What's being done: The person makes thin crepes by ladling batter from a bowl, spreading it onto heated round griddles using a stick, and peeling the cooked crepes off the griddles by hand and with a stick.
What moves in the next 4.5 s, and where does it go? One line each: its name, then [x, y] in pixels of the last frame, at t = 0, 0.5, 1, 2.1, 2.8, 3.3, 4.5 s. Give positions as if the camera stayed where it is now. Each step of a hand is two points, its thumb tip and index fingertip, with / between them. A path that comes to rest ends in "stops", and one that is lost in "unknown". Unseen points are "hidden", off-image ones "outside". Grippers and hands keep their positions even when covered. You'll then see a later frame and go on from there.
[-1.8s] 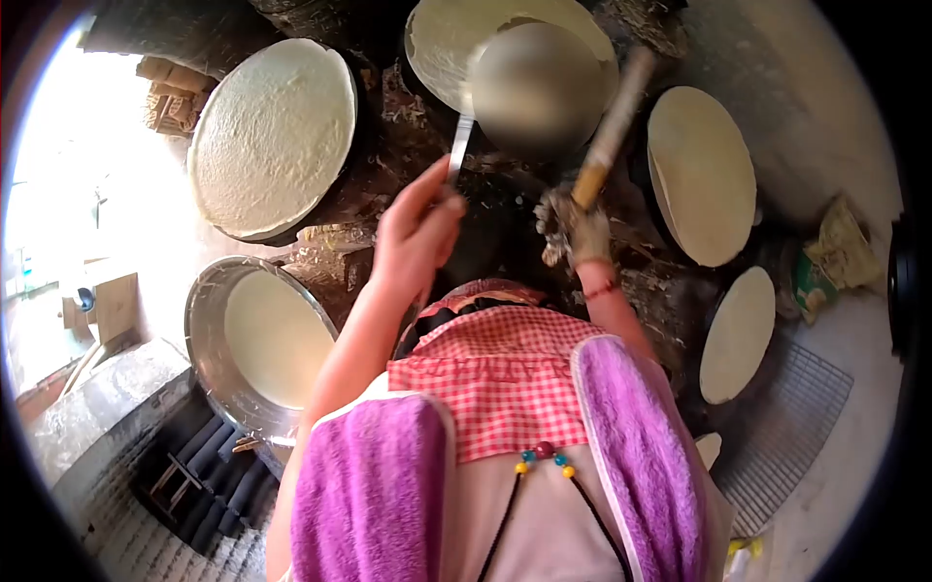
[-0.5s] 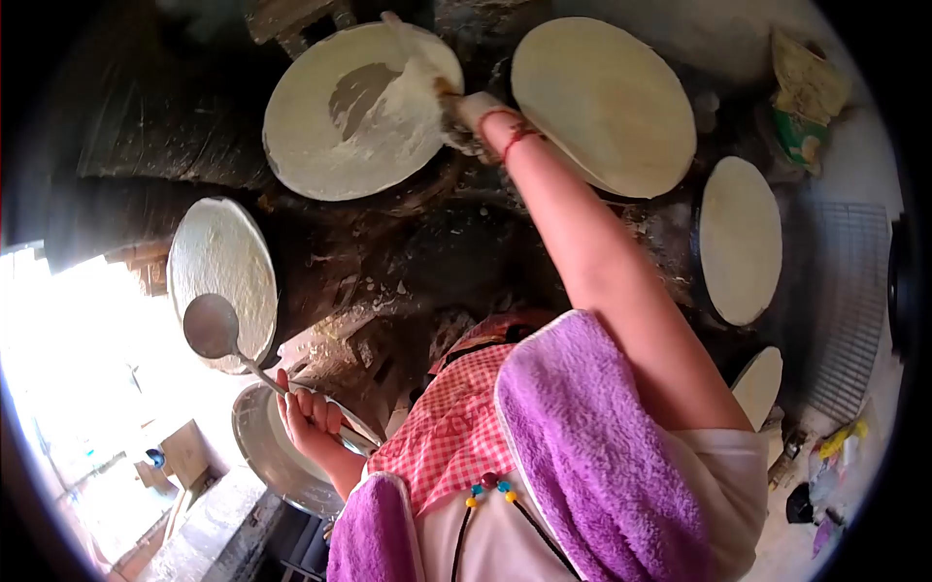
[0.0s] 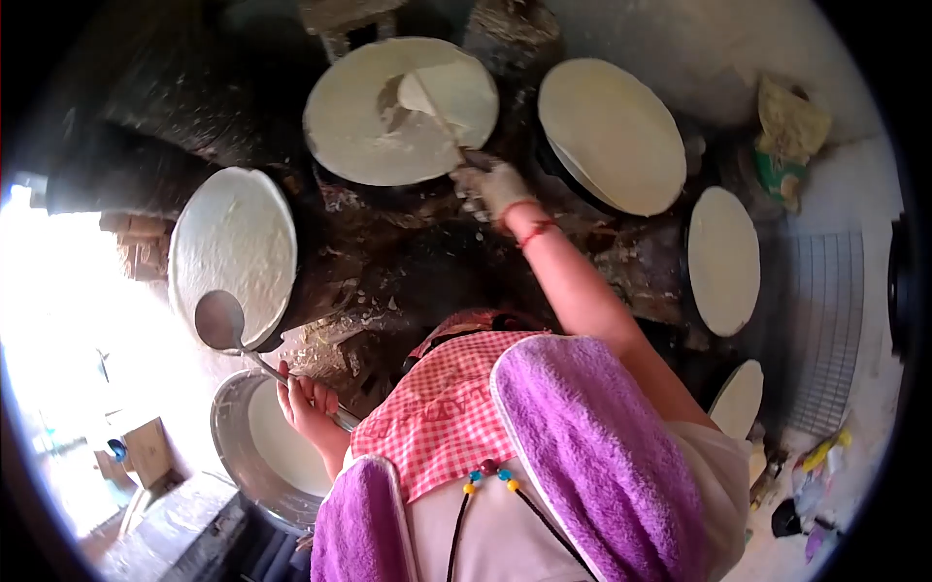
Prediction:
metal ladle: [262, 364] [248, 395] [328, 238] [382, 231] [268, 506] [301, 553] [616, 397]
long flat spreading stick: [443, 124] [458, 124] [480, 92] [513, 150] [301, 299] [188, 315] [736, 439]
left hand: [289, 381]/[281, 363] [284, 404]/[267, 388] [355, 267]/[350, 242] [387, 260]/[404, 221] [283, 524]/[277, 499] [314, 567]/[307, 548] [588, 424]/[606, 410]
right hand: [456, 174]/[455, 160] [485, 146]/[481, 135] [502, 123]/[500, 107] [519, 178]/[516, 169] [365, 348]/[359, 333] [236, 361]/[234, 353] [684, 462]/[692, 458]

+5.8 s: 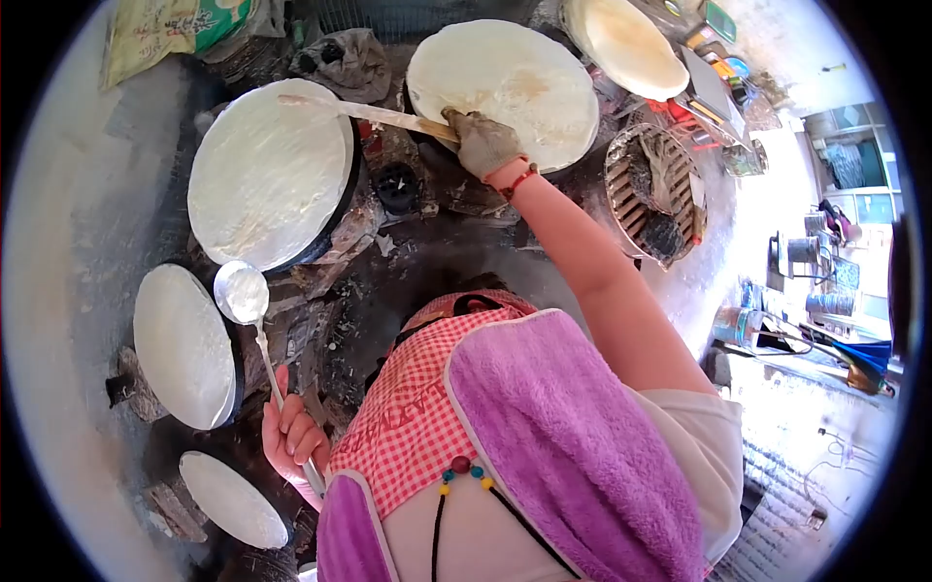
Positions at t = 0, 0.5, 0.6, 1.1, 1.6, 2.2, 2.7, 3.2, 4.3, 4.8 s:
metal ladle: [271, 372] [282, 359] [291, 360] [399, 272] [490, 173] [565, 129] [462, 156] [371, 232] [321, 239] [314, 241]
long flat spreading stick: [376, 113] hidden hidden hidden [720, 74] [546, 96] [448, 195] [347, 261] [309, 278] [312, 291]
thin round crepe: [504, 90] [538, 44] [564, 31] outside [626, 46] stops
dirty wiping glove: [655, 172] [655, 172] [655, 172] [655, 172] [655, 172] [655, 172] [653, 166] [610, 154] [495, 11] [572, 123]
left hand: [263, 406]/[281, 370] [277, 394]/[295, 359] [286, 391]/[304, 356] [397, 332]/[417, 283] [494, 207]/[504, 186] [544, 145]/[557, 144] [420, 178]/[460, 176] [333, 271]/[363, 259] [296, 297]/[325, 270] [278, 288]/[306, 262]
right hand: [465, 131]/[455, 113] [564, 12]/outside outside outside [679, 80]/[685, 85] [622, 169]/[593, 136] [645, 175]/[651, 165] [593, 165]/[596, 144] [471, 34]/[484, 7] [553, 166]/[562, 125]

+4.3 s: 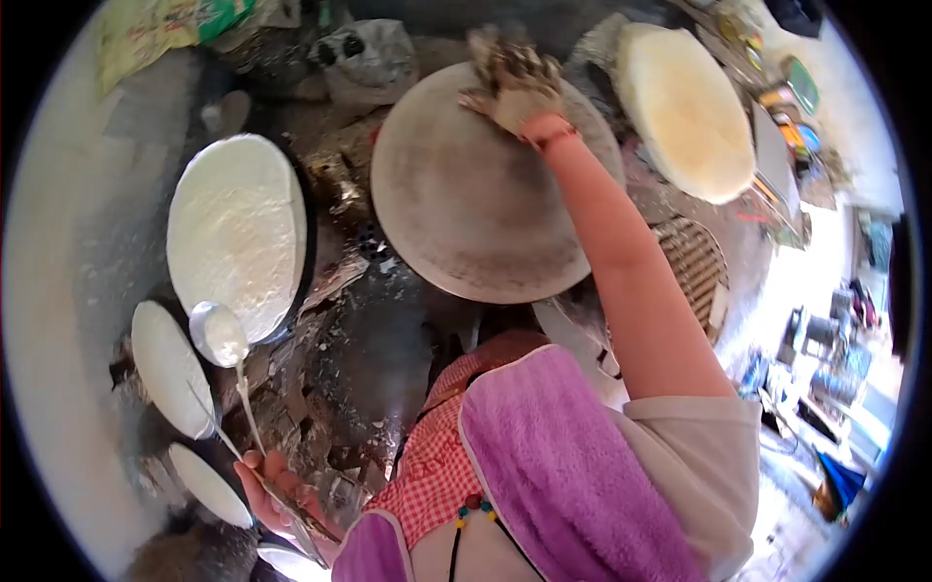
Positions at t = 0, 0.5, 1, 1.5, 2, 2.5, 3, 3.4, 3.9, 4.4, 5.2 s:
metal ladle: [249, 415] [246, 409] [260, 445] [260, 472] [351, 498] outside outside [460, 549] [451, 567] outside outside
long flat spreading stick: [240, 458] [246, 460] [258, 485] [256, 496] [342, 523] outside outside [419, 563] [430, 563] outside outside
dirty wiping glove: [507, 61] [573, 252] [438, 79] [486, 302] [686, 291] hidden hidden hidden hidden hidden hidden
left hand: [233, 467]/[249, 461] [222, 449]/[236, 445] [250, 492]/[260, 490] [249, 498]/[260, 499] [337, 532]/[353, 536] outside outside [468, 550]/[471, 544] [450, 568]/[450, 563] outside outside
right hand: [467, 94]/[496, 48] [532, 306]/[561, 252] [401, 111]/[403, 71] [482, 340]/[474, 327] [671, 322]/[689, 286] [411, 570]/[415, 566] outside/[420, 581] [426, 569]/[417, 558] [430, 566]/[425, 564] outside outside

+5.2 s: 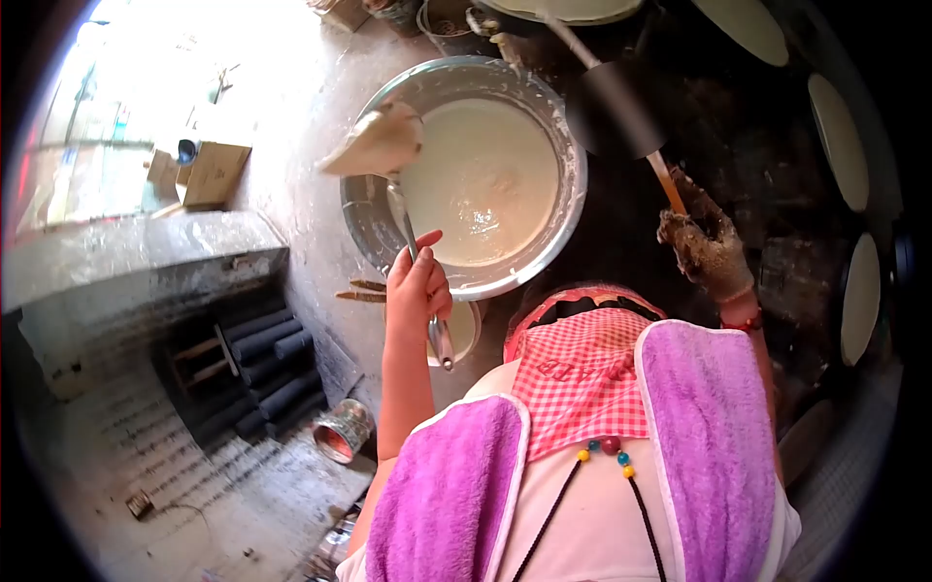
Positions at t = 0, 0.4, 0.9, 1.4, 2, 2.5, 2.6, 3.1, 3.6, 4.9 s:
metal ladle: [406, 226] [642, 227] [835, 456] [804, 469] [852, 388] [877, 332] [883, 323] [879, 347] [874, 378] [875, 364]
long flat spreading stick: [629, 116] [803, 317] [772, 499] [763, 481] [790, 473] [799, 471] [782, 482] [803, 461] [797, 472] [791, 471]
left hand: [428, 250]/[438, 237] [633, 251]/[631, 255] [832, 451]/[839, 447] [804, 471]/[799, 473] [847, 389]/[844, 390] [872, 336]/[872, 336] [876, 328]/[877, 328] [872, 352]/[872, 351] [866, 385]/[868, 381] [868, 371]/[870, 366]
right hand: [677, 222]/[674, 176] [767, 379]/[764, 372] [748, 497]/[745, 494] [757, 460]/[749, 467] [785, 457]/[776, 463] [788, 462]/[783, 467] [779, 455]/[773, 463] [798, 452]/[791, 455] [779, 479]/[778, 478] [776, 486]/[780, 480]

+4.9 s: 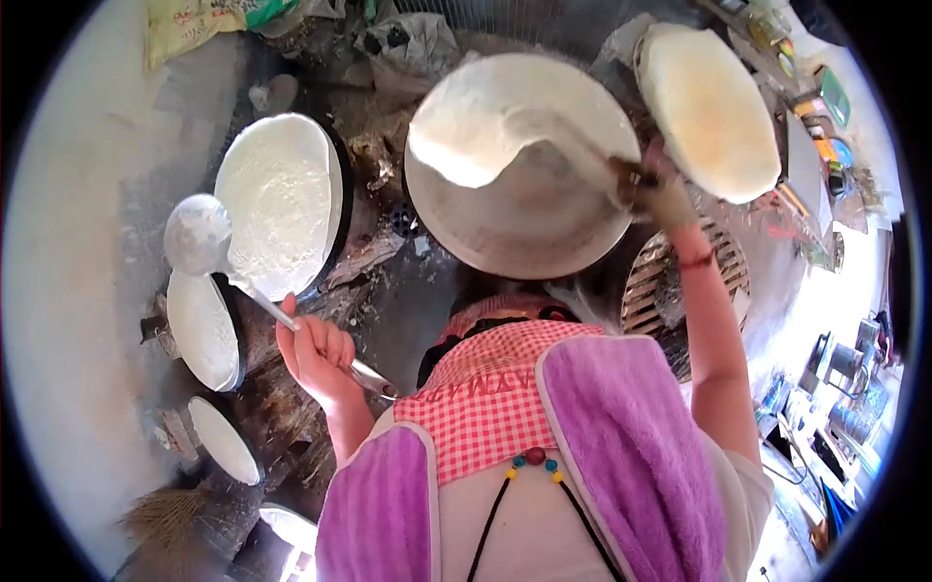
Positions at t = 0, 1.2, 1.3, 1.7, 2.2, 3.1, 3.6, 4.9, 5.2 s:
metal ladle: [271, 308] [434, 295] [340, 295] [258, 378] [258, 384] [292, 385] [314, 385] [462, 394] [393, 492]
long flat spreading stick: [580, 153] [607, 274] [497, 240] [467, 252] [513, 264] [606, 244] [549, 208] [517, 272] [509, 283]
left hand: [295, 322]/[288, 296] [425, 338]/[422, 303] [358, 359]/[354, 318] [274, 391]/[272, 372] [276, 397]/[272, 376] unknown
right hand: [618, 198]/[605, 173] [535, 332]/[546, 326] [476, 300]/[480, 296] [465, 323]/[465, 317] [532, 331]/[552, 321] [596, 307]/[606, 278] [560, 289]/[574, 259] [596, 318]/[588, 283] [592, 339]/[588, 308]

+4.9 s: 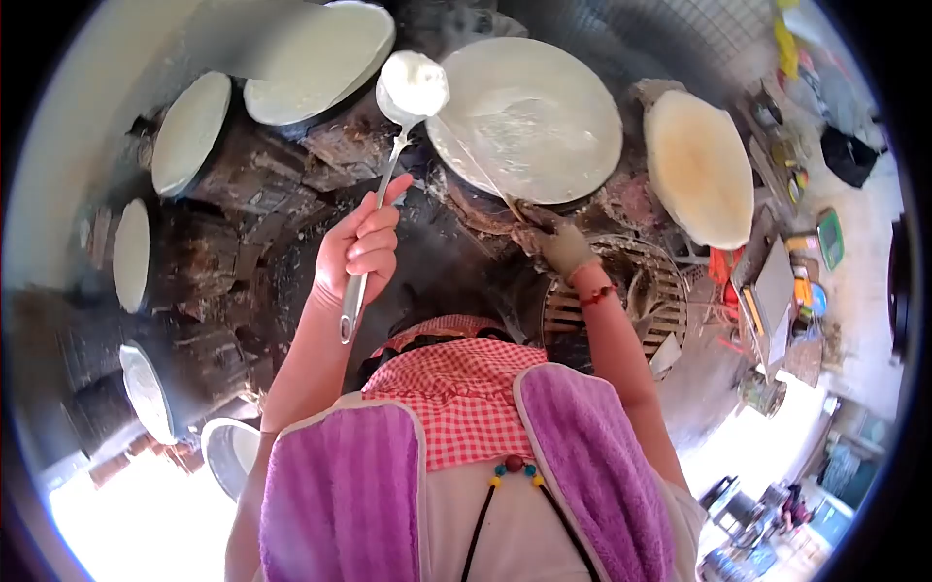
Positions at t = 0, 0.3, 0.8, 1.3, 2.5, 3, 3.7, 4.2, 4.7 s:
metal ladle: [387, 178] [251, 313] [177, 479] [224, 499] [200, 506] [244, 379] [348, 154] [210, 252] [126, 398]
long flat spreading stick: [478, 167] [465, 184] [162, 274] [103, 300] [91, 282] [699, 15] [658, 115] [644, 80] [174, 292]
thin round crepe: [146, 393] [146, 393] [146, 393] [146, 393] [152, 358] [552, 159] [721, 172] [670, 155] [670, 155]
left hand: [369, 199]/[408, 182] [251, 328]/[267, 304] [187, 492]/[181, 471] [230, 506]/[222, 492] [207, 519]/[204, 500] [242, 394]/[253, 381] [278, 197]/[353, 176] [193, 290]/[217, 255] [118, 410]/[119, 397]
right hand: [529, 240]/[533, 215] [516, 268]/[524, 244] [219, 349]/[222, 340] [135, 330]/[133, 320] [140, 315]/[147, 303] [678, 155]/[680, 139] [710, 208]/[711, 190] [605, 194]/[609, 169] [195, 317]/[189, 303]

